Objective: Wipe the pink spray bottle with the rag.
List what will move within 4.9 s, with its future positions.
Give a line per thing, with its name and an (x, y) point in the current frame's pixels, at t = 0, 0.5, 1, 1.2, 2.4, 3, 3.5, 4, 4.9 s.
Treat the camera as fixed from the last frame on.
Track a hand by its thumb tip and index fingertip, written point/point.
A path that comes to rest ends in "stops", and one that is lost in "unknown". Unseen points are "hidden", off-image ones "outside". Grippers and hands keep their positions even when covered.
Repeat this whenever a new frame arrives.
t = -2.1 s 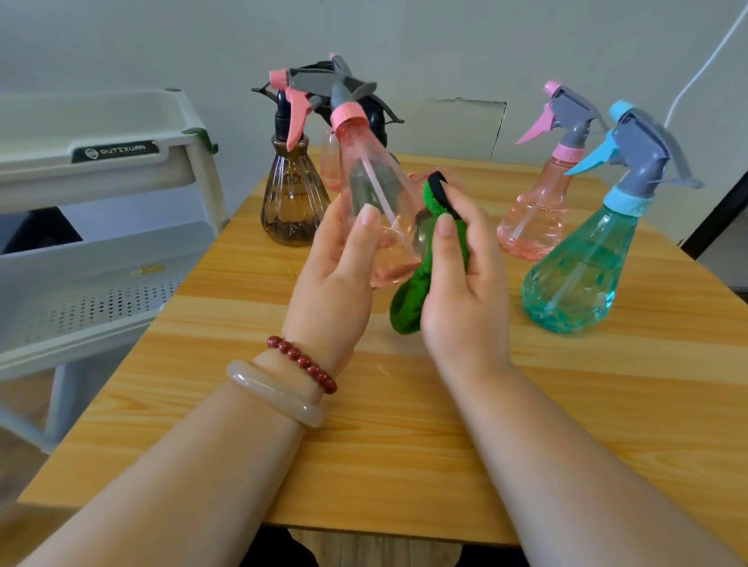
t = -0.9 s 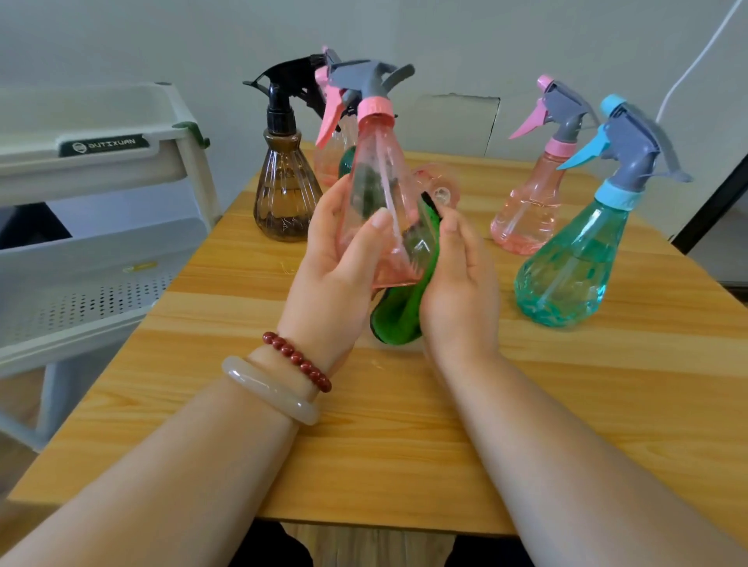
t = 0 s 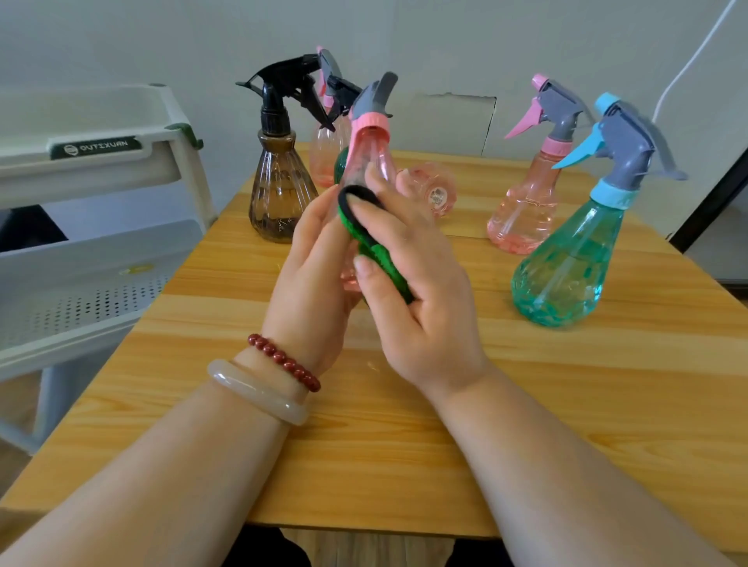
pink spray bottle with gray head: (367, 170) (370, 172) (389, 197) (383, 190) (376, 185) (399, 192) (383, 189) (374, 182) (385, 192)
green and black rag: (372, 243) (382, 236) (421, 265) (412, 233) (404, 232) (431, 250) (411, 231) (398, 234) (414, 235)
left hand: (363, 222)/(367, 190) (367, 236)/(373, 213) (364, 196)/(366, 169) (391, 218)/(370, 175) (372, 215)/(369, 182) (383, 216)/(387, 165) (375, 227)/(372, 180) (369, 217)/(366, 174) (388, 220)/(372, 179)
right hand: (368, 245)/(359, 193) (382, 235)/(373, 190) (443, 213)/(428, 185) (417, 225)/(409, 188) (416, 228)/(405, 197) (447, 212)/(435, 182) (419, 226)/(406, 190) (402, 230)/(390, 194) (422, 219)/(412, 181)

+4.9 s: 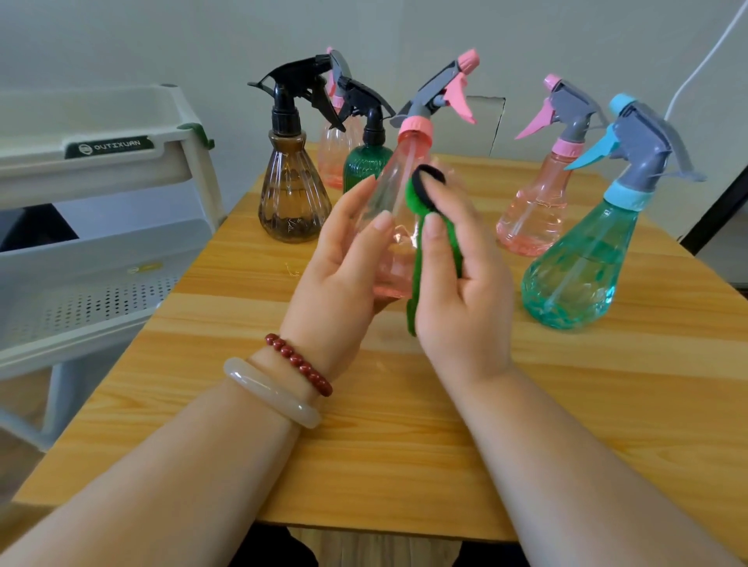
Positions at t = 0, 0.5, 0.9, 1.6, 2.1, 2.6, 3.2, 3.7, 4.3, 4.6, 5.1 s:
pink spray bottle with gray head: (397, 193) (406, 195) (407, 187) (402, 166) (403, 188) (408, 193) (385, 200) (394, 231) (407, 250) (419, 252) (419, 251)
green and black rag: (427, 236) (432, 261) (435, 259) (400, 238) (430, 243) (433, 240) (452, 259) (457, 242) (452, 236) (478, 162) (474, 191)
left hand: (401, 220)/(384, 179) (388, 219)/(385, 178) (358, 205)/(380, 178) (392, 209)/(387, 194) (373, 204)/(391, 197) (375, 204)/(400, 196) (409, 232)/(379, 198) (432, 267)/(387, 188) (406, 218)/(418, 196) (425, 225)/(435, 197) (429, 222)/(432, 202)
right hand: (435, 219)/(424, 182) (456, 213)/(439, 182) (461, 208)/(441, 180) (406, 226)/(394, 184) (448, 213)/(436, 172) (449, 213)/(438, 171) (469, 206)/(463, 206) (484, 205)/(488, 167) (474, 211)/(478, 169) (489, 141)/(483, 87) (502, 128)/(470, 115)

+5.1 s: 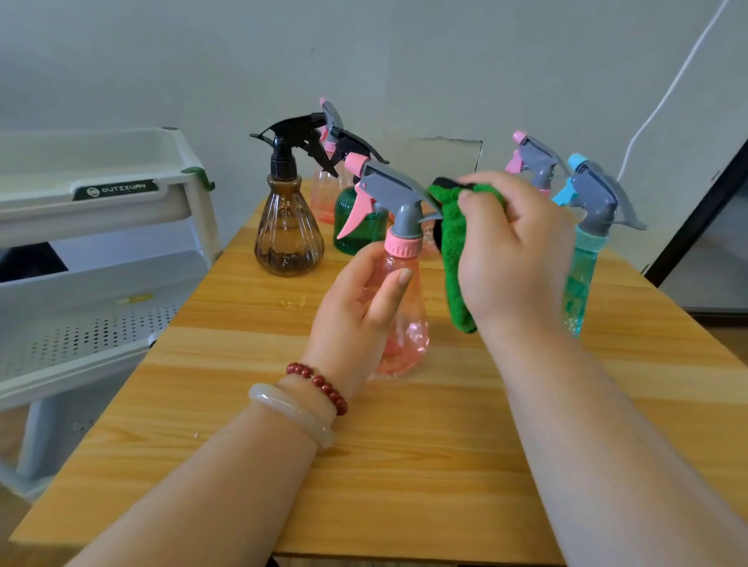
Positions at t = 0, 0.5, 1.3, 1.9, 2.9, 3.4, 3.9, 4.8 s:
pink spray bottle with gray head: (406, 290) (400, 289) (399, 288) (399, 289) (400, 279) stops
green and black rag: (452, 240) (421, 264) (443, 226) (429, 234) (430, 261) (427, 257) (424, 261) (432, 306)
left hand: (414, 265)/(416, 247) (416, 264)/(407, 251) (404, 271)/(403, 251) (406, 264)/(401, 244) (405, 281)/(403, 251) (409, 281)/(405, 245) (405, 281)/(406, 245) (397, 281)/(404, 252)
right hand: (474, 188)/(447, 178) (427, 146)/(433, 218) (445, 200)/(416, 171) (445, 212)/(412, 178) (448, 259)/(439, 232) (438, 259)/(413, 234) (419, 269)/(419, 222) (437, 292)/(408, 259)

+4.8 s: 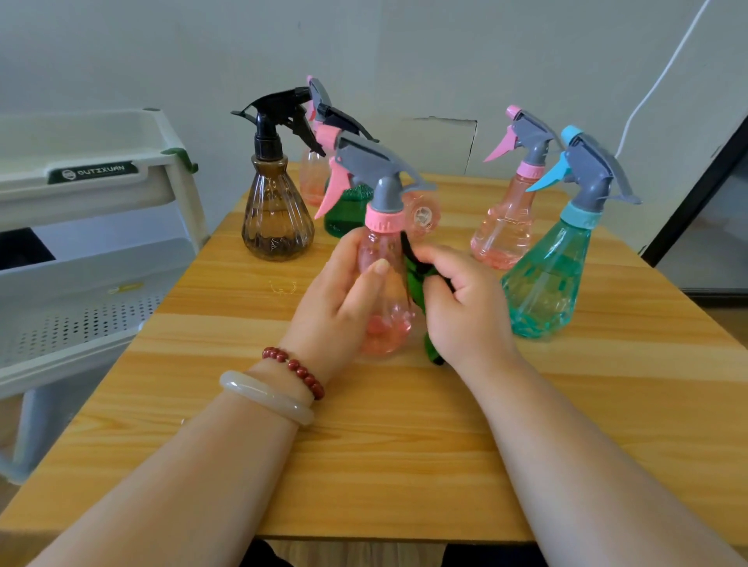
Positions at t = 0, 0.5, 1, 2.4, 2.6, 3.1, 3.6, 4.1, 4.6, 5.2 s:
pink spray bottle with gray head: (385, 257) (382, 262) (386, 275) (392, 277) (393, 277) (386, 269) (385, 271) (395, 275) stops
green and black rag: (422, 286) (427, 277) (436, 269) (460, 246) (464, 201) (389, 193) (404, 190) (466, 208) (451, 240) (429, 259)
left hand: (385, 260)/(392, 231) (391, 261)/(387, 217) (377, 246)/(380, 199) (384, 248)/(398, 214) (386, 248)/(402, 213) (380, 235)/(388, 187) (377, 240)/(385, 192) (388, 244)/(400, 212) (380, 235)/(399, 204) (377, 242)/(399, 201)
right hand: (427, 272)/(397, 238) (432, 235)/(430, 215) (427, 233)/(443, 214) (467, 212)/(466, 194) (472, 162)/(468, 137) (425, 205)/(401, 168) (418, 210)/(390, 182) (489, 210)/(488, 149) (469, 229)/(476, 171) (424, 198)/(423, 196)

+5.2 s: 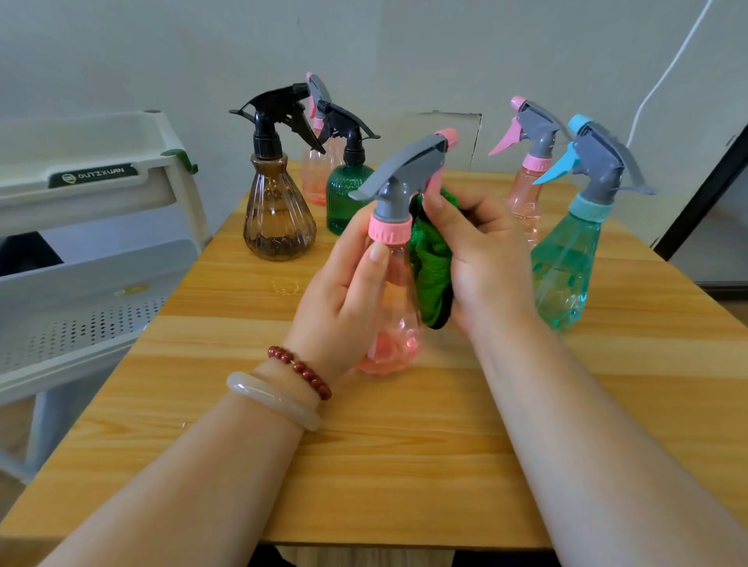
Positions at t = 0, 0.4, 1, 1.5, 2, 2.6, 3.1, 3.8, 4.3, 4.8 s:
pink spray bottle with gray head: (394, 274) (382, 264) (384, 258) (379, 256) (364, 257) (318, 223) (324, 217) (387, 261) (387, 251) (361, 278)
green and black rag: (431, 257) (431, 258) (433, 266) (432, 274) (441, 280) (376, 298) (390, 282) (450, 303) (446, 287) (424, 304)
left hand: (377, 240)/(399, 197) (413, 262)/(400, 208) (405, 257)/(400, 202) (398, 253)/(390, 209) (398, 293)/(372, 207) (336, 231)/(349, 216) (344, 222)/(340, 210) (434, 316)/(412, 214) (439, 290)/(403, 191) (406, 311)/(377, 231)
right hand: (425, 194)/(424, 191) (420, 221)/(425, 177) (428, 207)/(428, 192) (425, 205)/(418, 216) (453, 217)/(439, 224) (393, 237)/(360, 233) (336, 282)/(375, 210) (416, 246)/(397, 225) (449, 194)/(414, 210) (420, 252)/(418, 230)

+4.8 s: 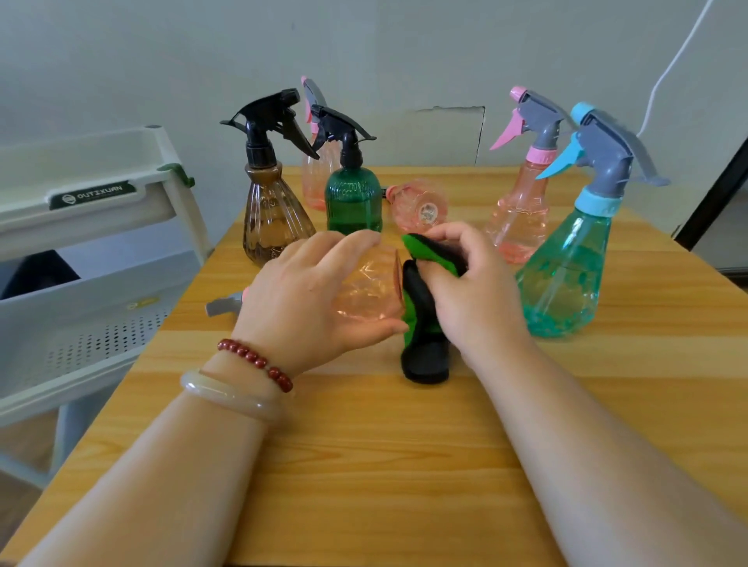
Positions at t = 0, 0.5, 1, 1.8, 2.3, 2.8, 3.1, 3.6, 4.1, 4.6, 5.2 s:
pink spray bottle with gray head: (356, 286) (358, 291) (354, 295) (359, 301) (368, 306) (361, 315) (357, 317) (353, 316) (361, 311) stops
green and black rag: (424, 310) (409, 318) (403, 338) (404, 337) (408, 342) (385, 361) (375, 355) (372, 355) (382, 370) (393, 341) (376, 360)
left hand: (404, 319)/(372, 237) (383, 285)/(368, 250) (386, 275)/(372, 249) (378, 274)/(372, 255) (377, 274)/(372, 256) (369, 276)/(368, 260) (365, 272)/(365, 254) (360, 271)/(364, 255) stops
right hand: (418, 256)/(414, 234) (400, 257)/(386, 251) (392, 282)/(387, 280) (393, 273)/(389, 276) (394, 292)/(393, 291) (380, 272)/(346, 295) (382, 271)/(390, 245) (384, 251)/(378, 251) (384, 355)/(374, 301) (390, 278)/(371, 283) (382, 283)/(376, 271)

